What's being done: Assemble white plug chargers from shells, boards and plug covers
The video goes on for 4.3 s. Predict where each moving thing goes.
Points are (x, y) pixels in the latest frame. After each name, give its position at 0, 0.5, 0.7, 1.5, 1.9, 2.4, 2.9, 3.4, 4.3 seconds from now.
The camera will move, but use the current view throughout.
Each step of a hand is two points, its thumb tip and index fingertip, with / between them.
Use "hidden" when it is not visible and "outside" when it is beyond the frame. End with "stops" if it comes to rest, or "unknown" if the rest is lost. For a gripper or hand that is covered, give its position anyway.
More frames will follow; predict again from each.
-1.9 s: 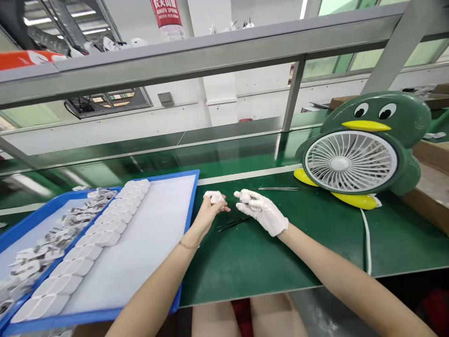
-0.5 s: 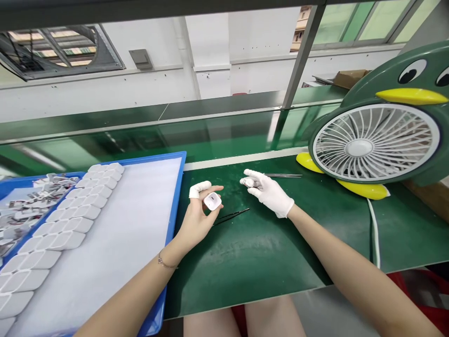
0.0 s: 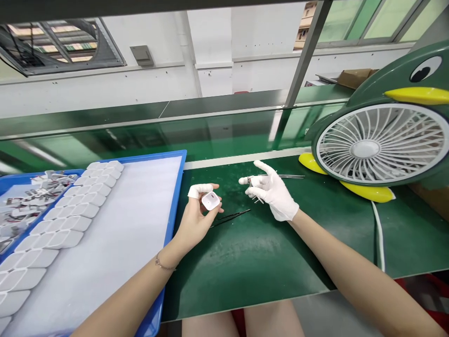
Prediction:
white charger shell: (210, 200) (213, 201) (209, 194) (216, 201) (221, 209) (225, 213) (231, 215) (222, 203) (231, 218)
circuit board with wired plug cover: (253, 188) (250, 181) (246, 184) (242, 192) (236, 205) (237, 209) (240, 210) (232, 181) (235, 205)
left hand: (221, 203)/(213, 192) (219, 204)/(217, 190) (204, 199)/(215, 186) (222, 209)/(213, 191) (227, 216)/(224, 201) (229, 221)/(231, 207) (232, 224)/(243, 215) (225, 200)/(220, 192) (238, 221)/(229, 219)
right hand: (248, 189)/(255, 165) (248, 189)/(248, 174) (245, 191)/(247, 173) (242, 200)/(241, 185) (242, 210)/(234, 190) (243, 212)/(236, 189) (239, 214)/(230, 189) (228, 219)/(237, 189) (231, 221)/(232, 206)

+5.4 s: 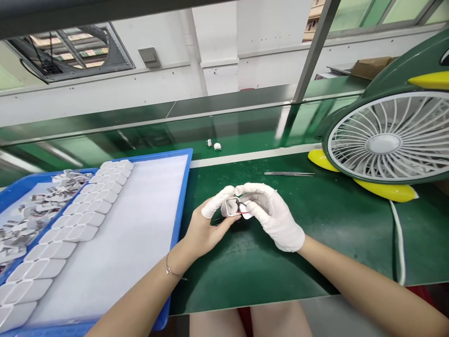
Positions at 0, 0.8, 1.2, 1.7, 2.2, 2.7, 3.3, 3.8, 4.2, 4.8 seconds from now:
white charger shell: (229, 208) (239, 214) (237, 212) (236, 212) (238, 209) (226, 204) (224, 201) (195, 190) (182, 189) (188, 190)
circuit board with wired plug cover: (244, 209) (252, 212) (251, 209) (250, 204) (251, 208) (237, 194) (239, 201) (194, 173) (181, 177) (187, 175)
left hand: (235, 216)/(233, 193) (237, 218)/(249, 202) (239, 217)/(239, 193) (242, 218)/(242, 191) (246, 218)/(234, 183) (234, 206)/(230, 191) (233, 207)/(219, 183) (195, 180)/(196, 183) (176, 179)/(180, 176) (184, 178)/(191, 178)
right hand: (248, 204)/(244, 190) (234, 219)/(240, 202) (238, 210)/(238, 200) (237, 211)/(246, 204) (251, 192)/(240, 191) (244, 190)/(237, 189) (246, 190)/(239, 190) (254, 189)/(243, 200) (255, 190)/(243, 202) (242, 206)/(235, 204)

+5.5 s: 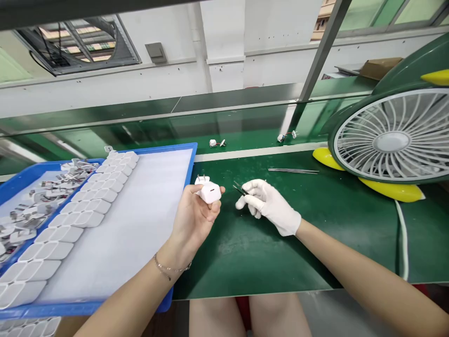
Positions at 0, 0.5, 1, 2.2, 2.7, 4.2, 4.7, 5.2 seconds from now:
white charger shell: (210, 193) (226, 200) (228, 198) (233, 196) (225, 195) hidden hidden hidden
circuit board with wired plug cover: (202, 181) (219, 184) (218, 186) (223, 185) (214, 181) hidden hidden hidden
black tweezers: (242, 190) (254, 193) (250, 216) (244, 206) (260, 214) hidden (260, 195) (260, 195)
circuit board with wired plug cover: (285, 137) (285, 137) (285, 137) (285, 137) (285, 137) (198, 156) hidden hidden
left hand: (205, 186)/(207, 186) (222, 192)/(227, 197) (224, 192)/(238, 196) (242, 195)/(234, 192) (224, 183)/(228, 196) outside outside (93, 224)/(98, 220)
right hand: (243, 196)/(245, 190) (252, 186)/(244, 184) (241, 200)/(239, 210) (240, 199)/(243, 217) (248, 190)/(245, 203) (198, 157)/(196, 158) unknown

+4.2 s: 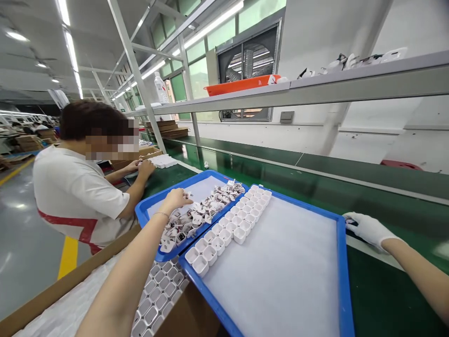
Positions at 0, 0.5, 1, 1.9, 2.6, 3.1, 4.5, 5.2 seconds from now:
white charger shell: hidden hidden (266, 227) outside outside outside outside outside
circuit board with wired plug cover: (350, 222) hidden hidden outside outside outside outside outside
left hand: (195, 198)/(185, 200) (198, 194)/(193, 193) (277, 241)/(274, 237) outside outside outside outside outside

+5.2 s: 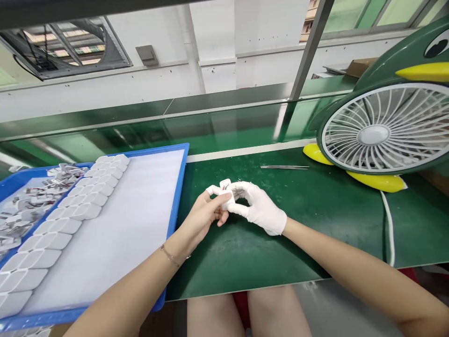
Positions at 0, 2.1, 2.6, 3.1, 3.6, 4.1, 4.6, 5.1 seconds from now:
black tweezers: hidden (246, 195) (246, 195) (246, 195) (246, 195) (246, 195) (255, 177) (266, 177)
white charger shell: (227, 199) outside hidden hidden hidden hidden hidden hidden
circuit board with wired plug cover: (225, 185) outside hidden hidden hidden hidden hidden hidden
white charger shell: hidden hidden hidden (63, 224) (187, 185) (196, 181) (205, 188) (206, 186)
left hand: (232, 192)/(227, 198) outside unknown

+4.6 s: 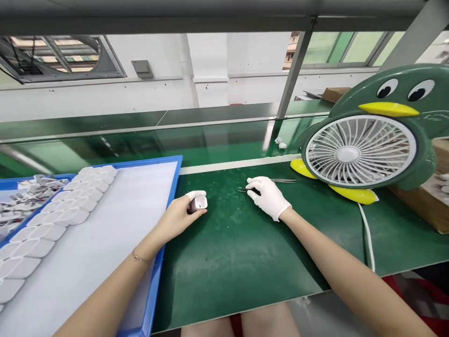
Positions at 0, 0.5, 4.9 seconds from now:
black tweezers: (248, 191) (259, 191) (290, 185)
white charger shell: (199, 202) (200, 201) (189, 192)
left hand: (205, 209)/(205, 194) (207, 208)/(204, 192) (200, 202)/(194, 188)
right hand: (249, 191)/(245, 190) (266, 180)/(257, 177) unknown

